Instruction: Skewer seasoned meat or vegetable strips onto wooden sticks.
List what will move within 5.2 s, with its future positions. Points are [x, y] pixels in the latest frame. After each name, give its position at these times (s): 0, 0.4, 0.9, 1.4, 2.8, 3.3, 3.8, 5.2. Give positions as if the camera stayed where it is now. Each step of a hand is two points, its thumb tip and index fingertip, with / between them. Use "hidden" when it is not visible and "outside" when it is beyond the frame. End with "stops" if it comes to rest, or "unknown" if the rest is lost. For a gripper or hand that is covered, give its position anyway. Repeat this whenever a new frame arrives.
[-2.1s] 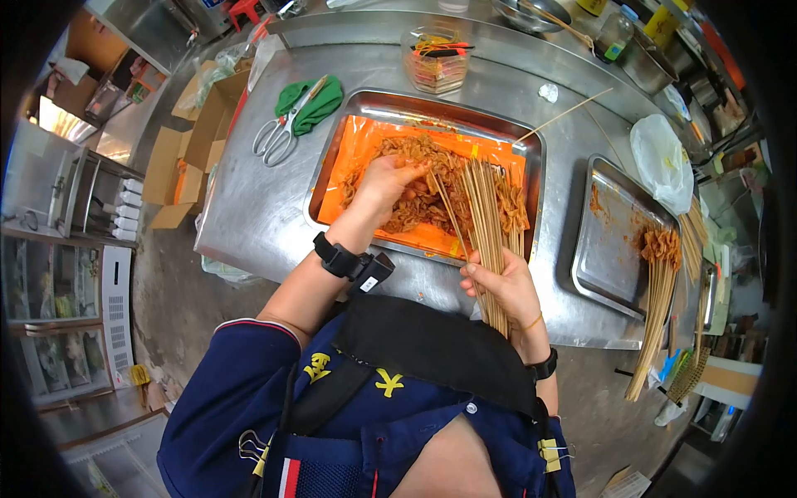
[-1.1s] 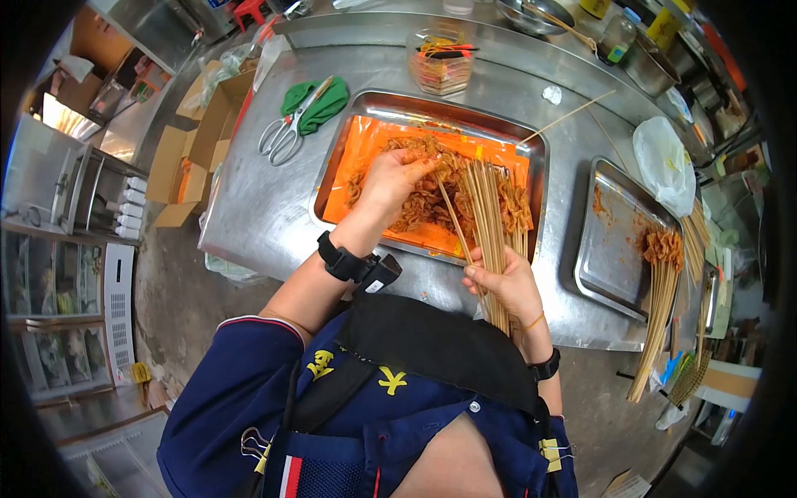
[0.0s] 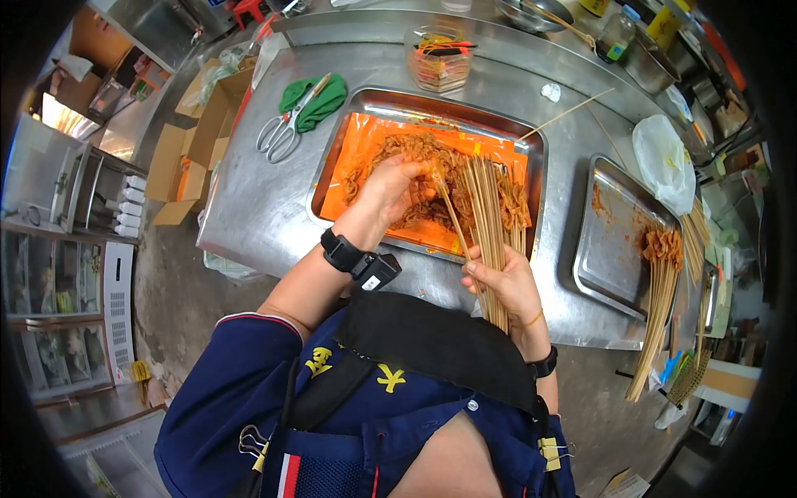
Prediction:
seasoned meat strip: [435, 174] [436, 168] [443, 180] [454, 200] hidden hidden hidden hidden
seasoned meat strip: hidden hidden hidden hidden hidden hidden [352, 182] [421, 155]
left hand: [429, 160]/[434, 157] [426, 156]/[437, 156] [438, 174]/[440, 168] [449, 190]/[448, 186] [456, 191]/[454, 200] [357, 168]/[357, 164] [350, 178]/[347, 180] [426, 152]/[427, 141]

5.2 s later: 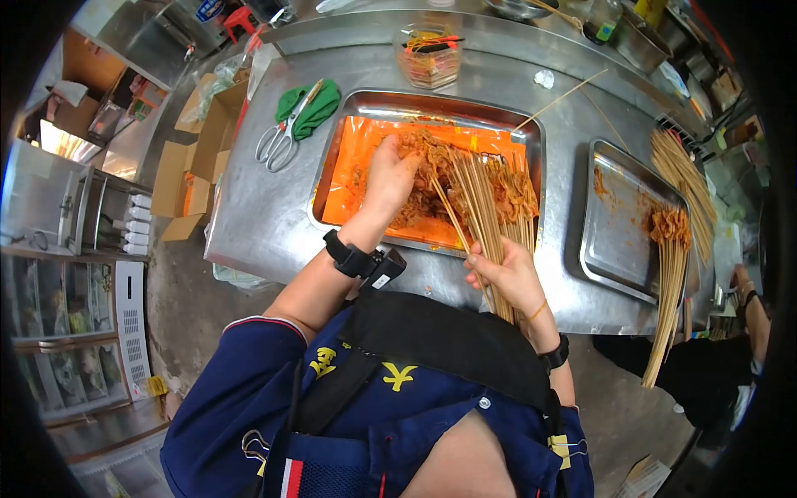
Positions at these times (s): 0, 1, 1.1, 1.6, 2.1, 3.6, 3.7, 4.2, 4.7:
single wooden skewer: [461, 233] [459, 231] [459, 231] [457, 233] [463, 237] [466, 238] [470, 240] [475, 245] hidden
seasoned meat strip: [416, 152] [413, 156] [414, 155] [410, 154] [438, 185] [443, 182] [450, 190] [461, 203] hidden
left hand: [421, 149]/[421, 137] [417, 156]/[416, 141] [417, 153]/[415, 137] [414, 153]/[413, 136] [439, 186]/[439, 173] [439, 177]/[442, 169] [448, 187]/[451, 180] [457, 191]/[459, 181] [476, 179]/[473, 175]

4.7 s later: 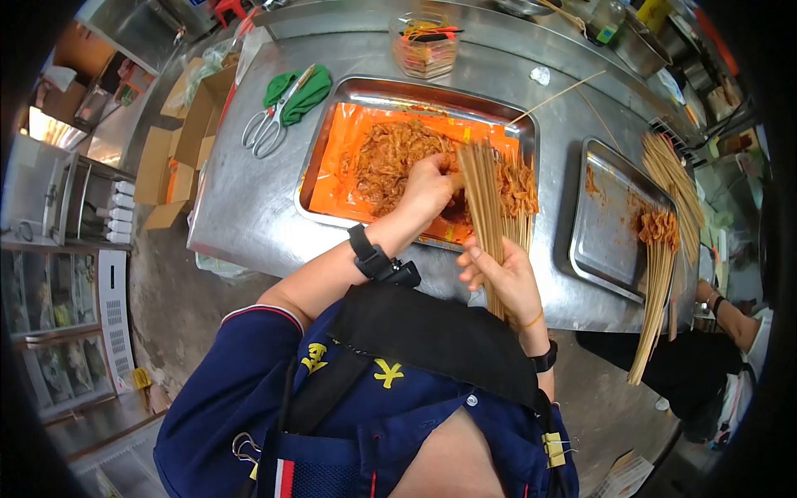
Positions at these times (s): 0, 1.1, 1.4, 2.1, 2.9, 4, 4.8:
single wooden skewer: hidden [457, 221] [470, 216] [479, 215] [482, 218] hidden [465, 225]
seasoned meat strip: hidden hidden hidden hidden hidden [357, 181] [422, 153]
left hand: [470, 172]/[467, 167] [440, 180]/[446, 182] [423, 171]/[428, 169] [395, 160]/[392, 140] [347, 177]/[364, 141] [355, 189]/[348, 180] [417, 149]/[421, 146]
right hand: [476, 248]/[470, 242] [468, 240]/[468, 238] [483, 236]/[484, 233] [485, 235]/[487, 225] [487, 233]/[487, 227] unknown

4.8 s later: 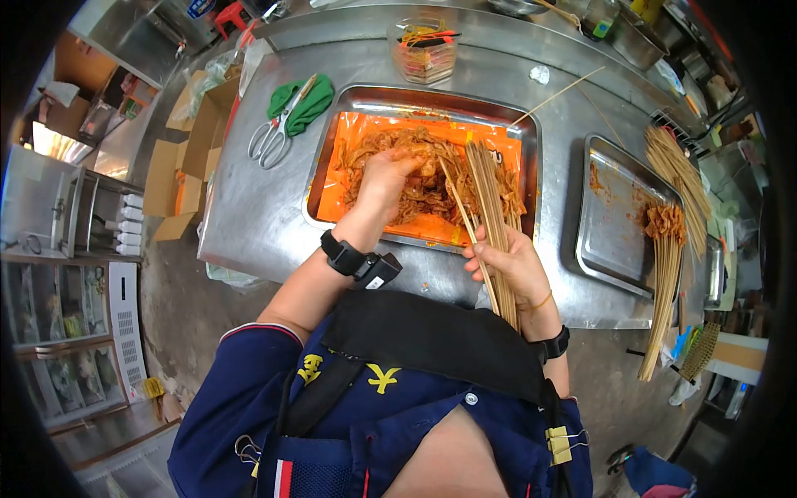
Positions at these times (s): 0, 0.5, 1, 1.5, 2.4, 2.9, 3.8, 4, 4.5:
single wooden skewer: [470, 228] [460, 227] [460, 230] [458, 232] [461, 233] [461, 234] stops
seasoned meat strip: [425, 158] [418, 156] [430, 168] [432, 176] [435, 177] [429, 168] [427, 173] stops
left hand: [420, 155]/[424, 151] [416, 145]/[422, 143] [427, 169]/[433, 166] [429, 164]/[434, 159] [420, 161]/[433, 159] [413, 150]/[422, 143] [417, 153]/[420, 145] [412, 152]/[418, 147] [412, 154]/[419, 155]

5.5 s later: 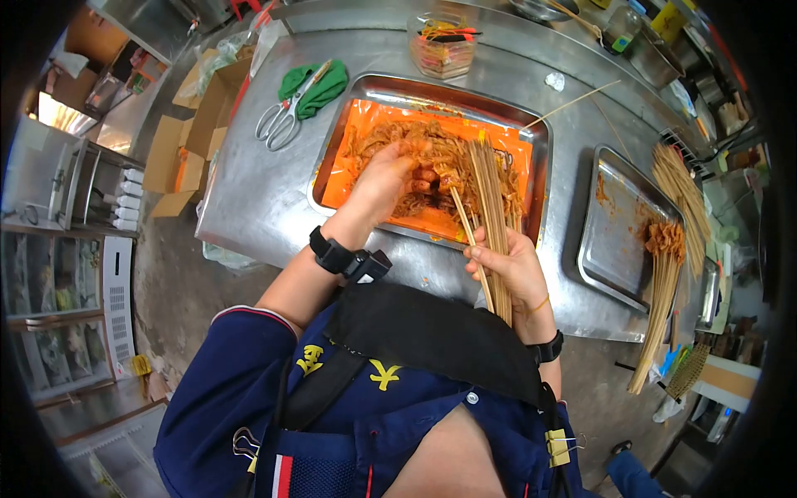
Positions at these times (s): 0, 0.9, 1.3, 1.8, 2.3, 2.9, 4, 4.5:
single wooden skewer: hidden hidden hidden hidden hidden [463, 208] [464, 225] [461, 214]
seasoned meat strip: [442, 171] [456, 180] [465, 193] [458, 194] hidden hidden hidden hidden
left hand: [422, 155]/[434, 155] [453, 177]/[463, 178] [461, 212]/[463, 211] [452, 174]/[457, 178] [468, 174]/[463, 174] [453, 179]/[458, 182] [457, 182]/[460, 187] [367, 140]/[365, 134]

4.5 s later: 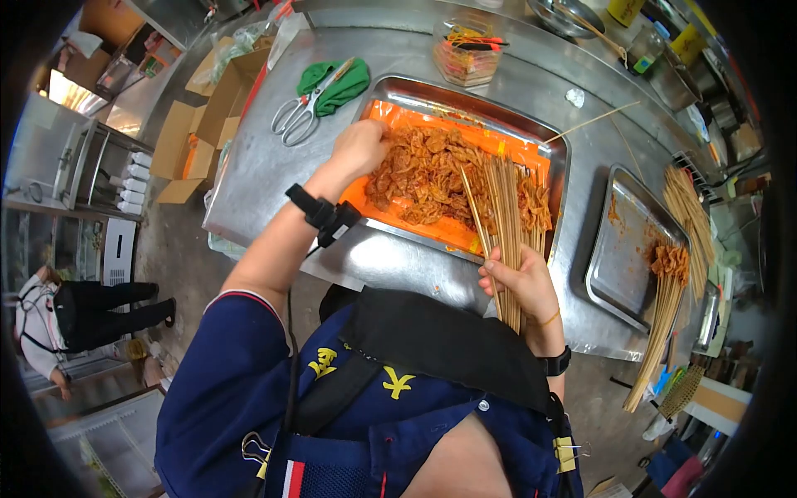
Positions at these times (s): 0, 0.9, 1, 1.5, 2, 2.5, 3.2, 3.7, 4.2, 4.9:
single wooden skewer: [479, 227] [474, 231] [473, 231] [474, 231] [478, 239] [479, 240] [481, 240] [480, 243] [490, 250] hidden
seasoned meat strip: [385, 138] [441, 164] [443, 160] [447, 162] [461, 187] [460, 184] [461, 187] [465, 188] [480, 207] hidden
left hand: [388, 144]/[386, 137] [442, 163]/[449, 159] [443, 157]/[451, 156] [448, 150]/[449, 147] [463, 178]/[464, 177] [460, 165]/[457, 160] [451, 167]/[460, 162] [462, 173]/[461, 163] [475, 190]/[475, 185] [483, 186]/[483, 192]

